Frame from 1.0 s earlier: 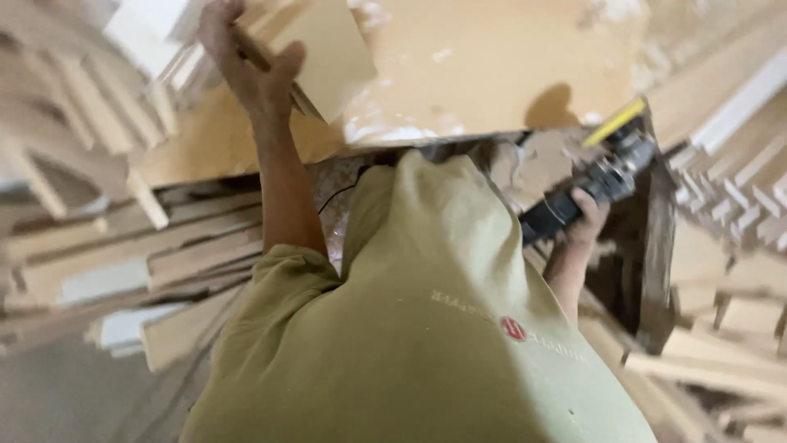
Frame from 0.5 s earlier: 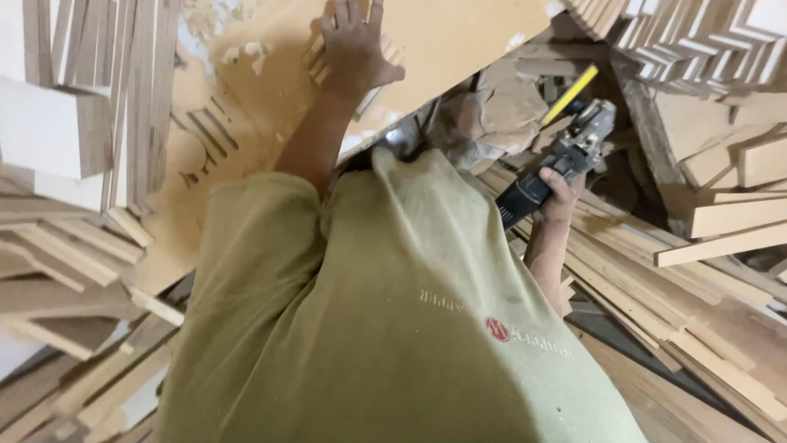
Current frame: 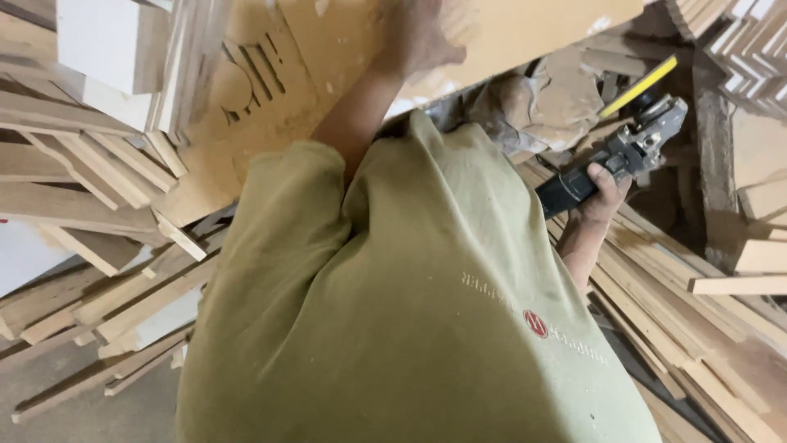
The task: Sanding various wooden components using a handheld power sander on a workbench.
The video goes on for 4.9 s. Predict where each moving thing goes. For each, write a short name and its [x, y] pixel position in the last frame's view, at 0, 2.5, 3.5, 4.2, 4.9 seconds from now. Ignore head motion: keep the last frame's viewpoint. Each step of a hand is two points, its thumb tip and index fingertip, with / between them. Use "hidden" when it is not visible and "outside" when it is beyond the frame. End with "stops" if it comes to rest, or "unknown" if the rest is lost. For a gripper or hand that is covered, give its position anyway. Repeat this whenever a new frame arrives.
power sander with yellow disc: [621, 158] [611, 129] [587, 91] [481, 38] [459, 43]
stack of small wooden panels: [437, 25] hidden [444, 43] [430, 52] [432, 43]
right hand: [595, 163]/[604, 142] [582, 149]/[591, 132] [563, 122]/[572, 115] [491, 82]/[511, 41] [482, 86]/[493, 42]

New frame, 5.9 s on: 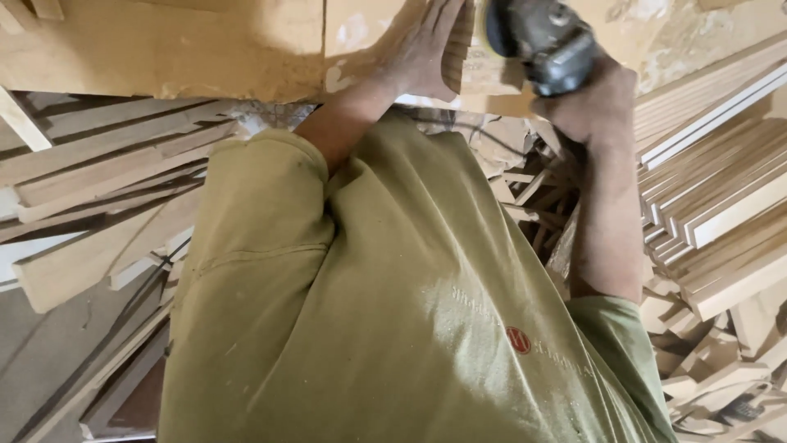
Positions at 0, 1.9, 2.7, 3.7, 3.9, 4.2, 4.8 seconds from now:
power sander with yellow disc: [551, 47] [495, 127] [553, 108] [522, 106] [542, 111] [509, 81] [536, 57]
stack of small wooden panels: [480, 52] hidden [473, 70] [463, 63] [471, 67] [465, 75] [475, 73]
right hand: [539, 117]/[563, 62] [504, 176]/[524, 137] [539, 152]/[565, 129] [525, 159]/[549, 122] [529, 166]/[554, 125] [517, 140]/[540, 102] [531, 110]/[562, 69]

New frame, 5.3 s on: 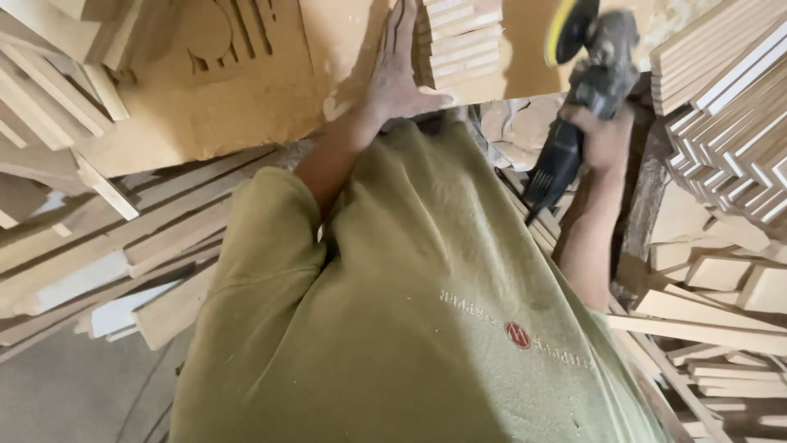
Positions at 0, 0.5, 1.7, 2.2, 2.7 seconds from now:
power sander with yellow disc: [593, 89] [598, 166] [472, 87] [462, 50] [521, 48]
stack of small wooden panels: [461, 43] hidden [423, 62] [421, 63] [434, 53]
right hand: [560, 111]/[570, 94] [584, 176]/[577, 161] [481, 132]/[502, 99] [475, 101]/[487, 56] [517, 110]/[532, 67]

